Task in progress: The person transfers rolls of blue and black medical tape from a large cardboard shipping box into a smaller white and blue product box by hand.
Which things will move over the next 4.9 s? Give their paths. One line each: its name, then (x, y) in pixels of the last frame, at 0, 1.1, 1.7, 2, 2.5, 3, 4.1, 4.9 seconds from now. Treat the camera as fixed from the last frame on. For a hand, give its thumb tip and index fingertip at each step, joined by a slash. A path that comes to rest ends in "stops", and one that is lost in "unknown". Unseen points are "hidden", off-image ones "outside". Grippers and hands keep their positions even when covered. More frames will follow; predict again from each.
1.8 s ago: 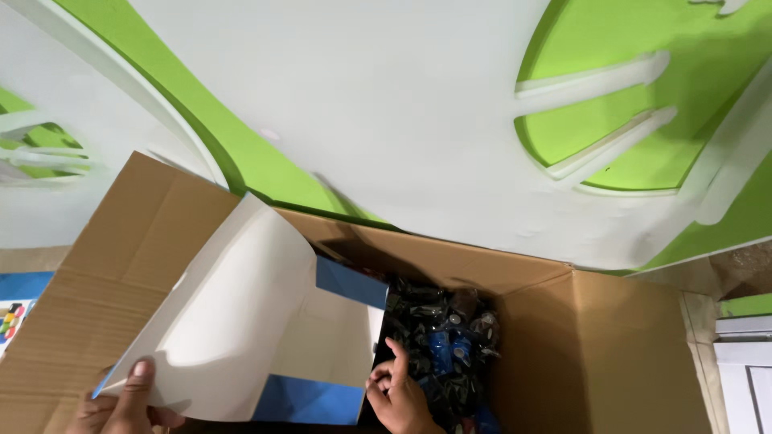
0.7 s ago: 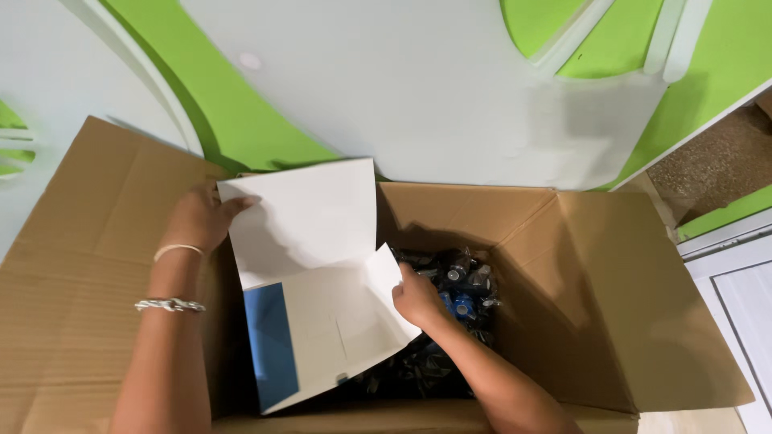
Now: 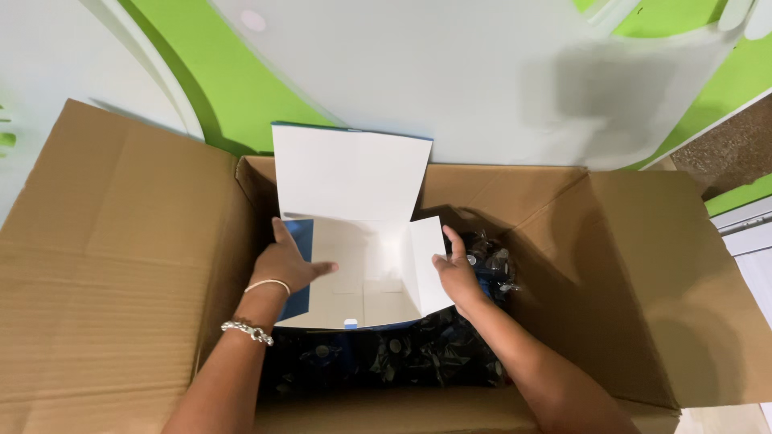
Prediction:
white and blue product box: (356, 247) (342, 247) (341, 237) (349, 241) (351, 257) (352, 246) stops
left hand: (332, 266)/(275, 222) (273, 266)/(265, 270) (332, 267)/(316, 211) (294, 220)/(275, 161) (278, 212)/(279, 198) (270, 193)/(271, 205) (273, 201)/(277, 210) (272, 199)/(276, 209)
right hand: (434, 259)/(442, 227) (407, 277)/(413, 284) (385, 247)/(415, 233) (409, 238)/(441, 217) (424, 227)/(457, 195) (470, 267)/(464, 261) (446, 311)/(441, 294) (431, 335)/(424, 304)

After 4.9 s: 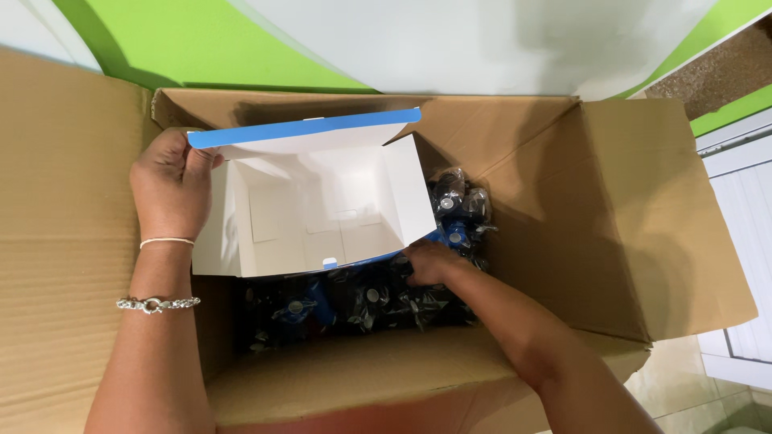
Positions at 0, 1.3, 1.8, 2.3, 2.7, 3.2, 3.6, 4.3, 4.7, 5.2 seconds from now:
white and blue product box: (314, 199) (312, 194) (305, 195) (304, 202) (305, 202) (301, 196) (304, 201) (302, 197) (290, 198) (285, 197)
wrapped black tape roll: hidden (271, 232) (239, 257) stops
wrapped black tape roll: hidden hidden hidden hidden hidden hidden (479, 172) (244, 218) (245, 204) (230, 187)
left hand: (205, 145)/(212, 157) (211, 132)/(212, 144) (205, 131)/(208, 143) (202, 134)/(205, 143) (201, 137)/(203, 148) (191, 143)/(199, 151) (201, 138)/(202, 156) (192, 132)/(198, 137) (183, 132)/(187, 128) (183, 138)/(187, 137)
right hand: (408, 284)/(400, 252) (252, 240)/(293, 211) (251, 205)/(287, 216) (254, 230)/(288, 219) (435, 223)/(430, 219) (439, 306)/(439, 285) (513, 193)/(507, 156) (237, 211)/(261, 200) (233, 219)/(268, 172) (434, 181)/(443, 161)

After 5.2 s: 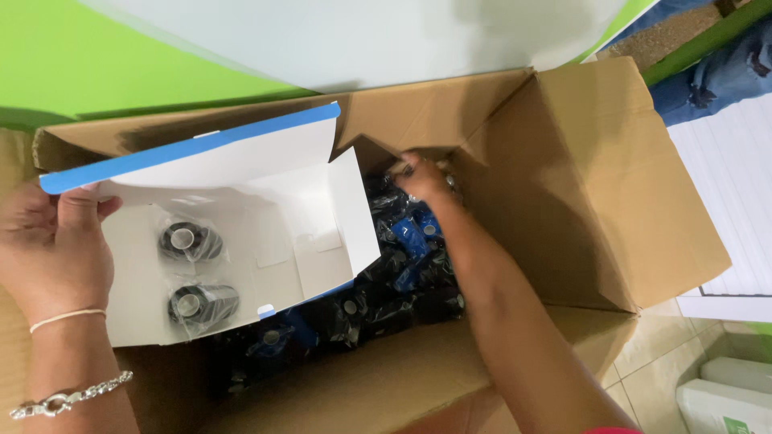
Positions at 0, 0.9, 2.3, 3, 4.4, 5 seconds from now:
white and blue product box: (229, 229) (232, 237) (222, 221) (219, 221) (214, 224) (225, 218)
wrapped black tape roll: (401, 172) (251, 218) (160, 256) stops
wrapped blue tape roll: hidden hidden hidden hidden (300, 233) (204, 269)
left hand: (84, 186)/(89, 185) (86, 179)/(96, 188) (59, 183)/(62, 192) (56, 188)/(61, 204) (68, 182)/(71, 187) (75, 175)/(74, 175)
right hand: (396, 177)/(402, 154) (228, 203)/(243, 193) (157, 235)/(184, 200) (354, 253)/(343, 223) (305, 255)/(260, 179) (162, 284)/(195, 237)

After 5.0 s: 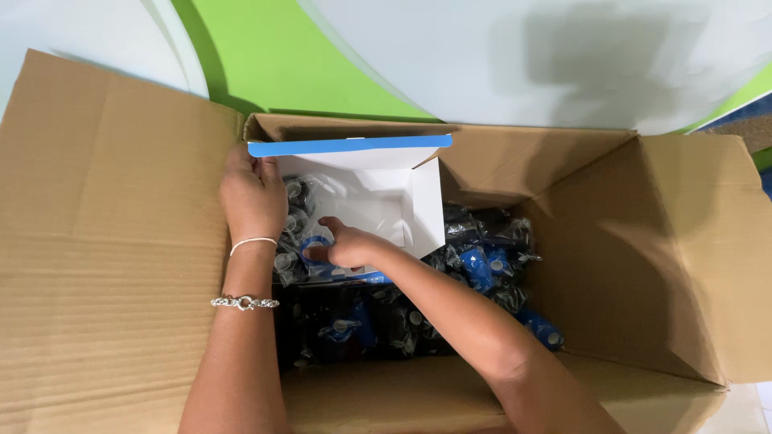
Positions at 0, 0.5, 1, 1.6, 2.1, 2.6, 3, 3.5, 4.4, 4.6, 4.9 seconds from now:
wrapped blue tape roll: (476, 268) (476, 268) (473, 259) (524, 212) (327, 212) (315, 219) stops
wrapped blue tape roll: (498, 263) (498, 263) (498, 263) (498, 263) (498, 263) (498, 263) (497, 259) (496, 254) (386, 204) (331, 185) (337, 189)
left hand: (267, 155)/(262, 155) (250, 164)/(251, 162) (249, 151)/(251, 151) (260, 163)/(255, 146) (261, 160)/(256, 144) (268, 158)/(259, 138) (260, 160)/(260, 139) (251, 167)/(254, 156) (267, 166)/(260, 146) (266, 164)/(261, 145) (270, 169)/(269, 146)
right hand: (300, 250)/(321, 222) (419, 192)/(414, 202) (476, 280)/(493, 256) (532, 214)/(514, 171) (313, 185)/(340, 195) (299, 224)/(320, 206) (365, 213)/(354, 194) (484, 266)/(523, 252) (380, 215)/(393, 171) (319, 198)/(347, 177) (339, 190)/(364, 179)

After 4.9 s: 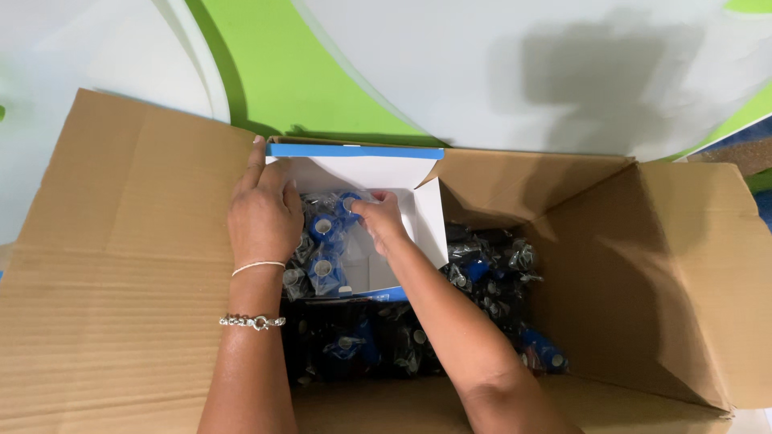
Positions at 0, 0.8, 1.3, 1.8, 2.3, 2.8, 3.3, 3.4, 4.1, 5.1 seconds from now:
wrapped blue tape roll: (349, 206) (345, 206) (342, 199) (332, 208) (330, 209) (329, 208) (334, 207) stops
left hand: (289, 187)/(289, 165) (294, 189)/(289, 155) stops
right hand: (351, 208)/(374, 197) (329, 211)/(362, 204) (336, 208)/(359, 205) (330, 204)/(343, 208) (331, 205)/(346, 208) (331, 205)/(346, 206) (337, 202)/(368, 202) (332, 202)/(367, 198) (341, 248)/(328, 228) (343, 252)/(334, 240)

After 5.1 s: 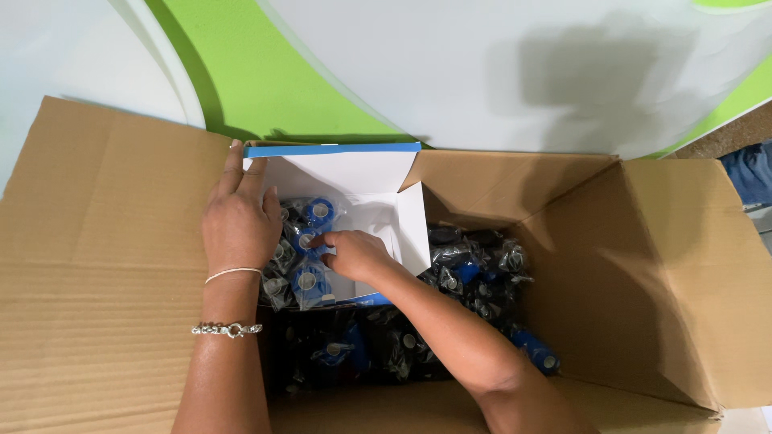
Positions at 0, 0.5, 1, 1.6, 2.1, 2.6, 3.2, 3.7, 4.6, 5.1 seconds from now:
wrapped black tape roll: hidden hidden hidden hidden (526, 257) (514, 252) (494, 189) (335, 215) (356, 219) (362, 221)
right hand: (324, 257)/(315, 245) (322, 257)/(315, 245) (282, 274)/(284, 264) (374, 263)/(360, 239) (524, 252)/(529, 238) (501, 270)/(531, 240) (494, 194)/(501, 168) (324, 223)/(345, 212) (352, 238)/(378, 206) (465, 214)/(458, 216)

